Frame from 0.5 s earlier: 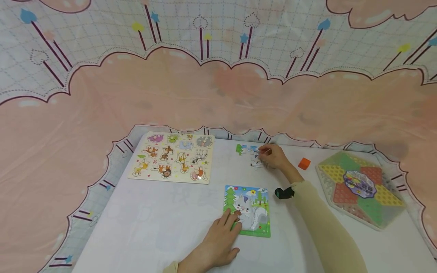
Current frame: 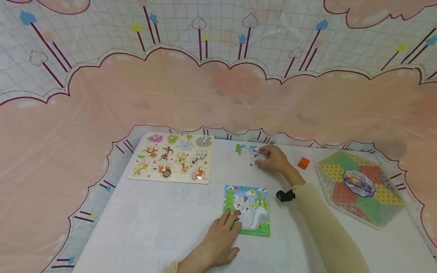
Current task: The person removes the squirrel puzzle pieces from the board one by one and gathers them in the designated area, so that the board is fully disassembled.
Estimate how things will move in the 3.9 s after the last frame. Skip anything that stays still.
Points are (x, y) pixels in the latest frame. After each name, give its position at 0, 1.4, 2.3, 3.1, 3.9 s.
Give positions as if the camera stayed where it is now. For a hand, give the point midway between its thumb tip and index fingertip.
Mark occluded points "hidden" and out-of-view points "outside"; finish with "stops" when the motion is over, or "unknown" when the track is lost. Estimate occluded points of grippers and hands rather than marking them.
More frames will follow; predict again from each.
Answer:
right hand: (252, 158) (244, 189) (229, 206) (226, 204) (230, 204)

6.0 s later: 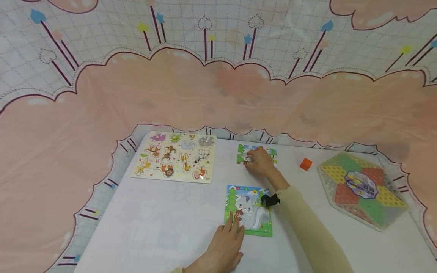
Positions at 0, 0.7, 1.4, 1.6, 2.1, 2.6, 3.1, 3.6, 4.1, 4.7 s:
right hand: (241, 160) (241, 160) (247, 161) (245, 162) (241, 161) (239, 160) (240, 160) (245, 164) (257, 207) (259, 222)

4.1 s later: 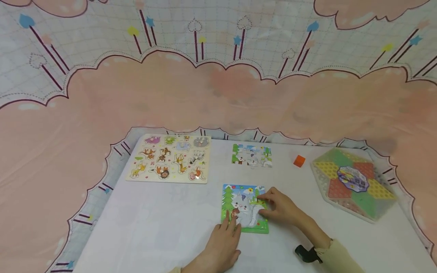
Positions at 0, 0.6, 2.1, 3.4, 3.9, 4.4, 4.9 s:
squirrel tail corner puzzle piece: (258, 221) (259, 220) (266, 171) stops
right hand: (253, 205) (255, 220) (265, 171) (266, 173) (266, 173) (257, 188) (240, 217)

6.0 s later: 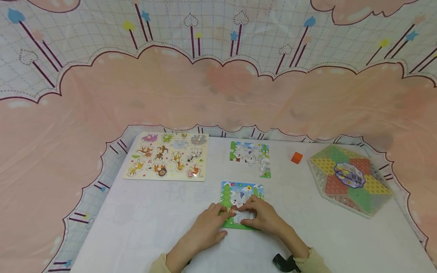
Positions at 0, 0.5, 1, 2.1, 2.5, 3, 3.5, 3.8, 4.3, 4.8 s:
squirrel body puzzle piece: (242, 217) (242, 217) (242, 217) (240, 216) (243, 204) (247, 171) stops
right hand: (234, 217) (234, 217) (234, 217) (233, 212) (238, 199) (244, 168) stops

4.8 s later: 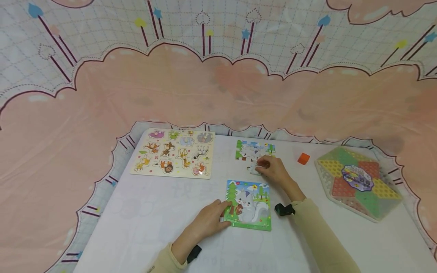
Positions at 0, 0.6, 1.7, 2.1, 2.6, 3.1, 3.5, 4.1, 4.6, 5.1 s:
tree trunk and acorn puzzle piece: (234, 214) (234, 214) (234, 214) (234, 212) (234, 211) (236, 194) (237, 178) (239, 171) (241, 167) (242, 167)
right hand: (252, 166) (252, 170) (232, 208) (231, 211) (232, 206) (236, 188) (236, 174) (236, 165) stops

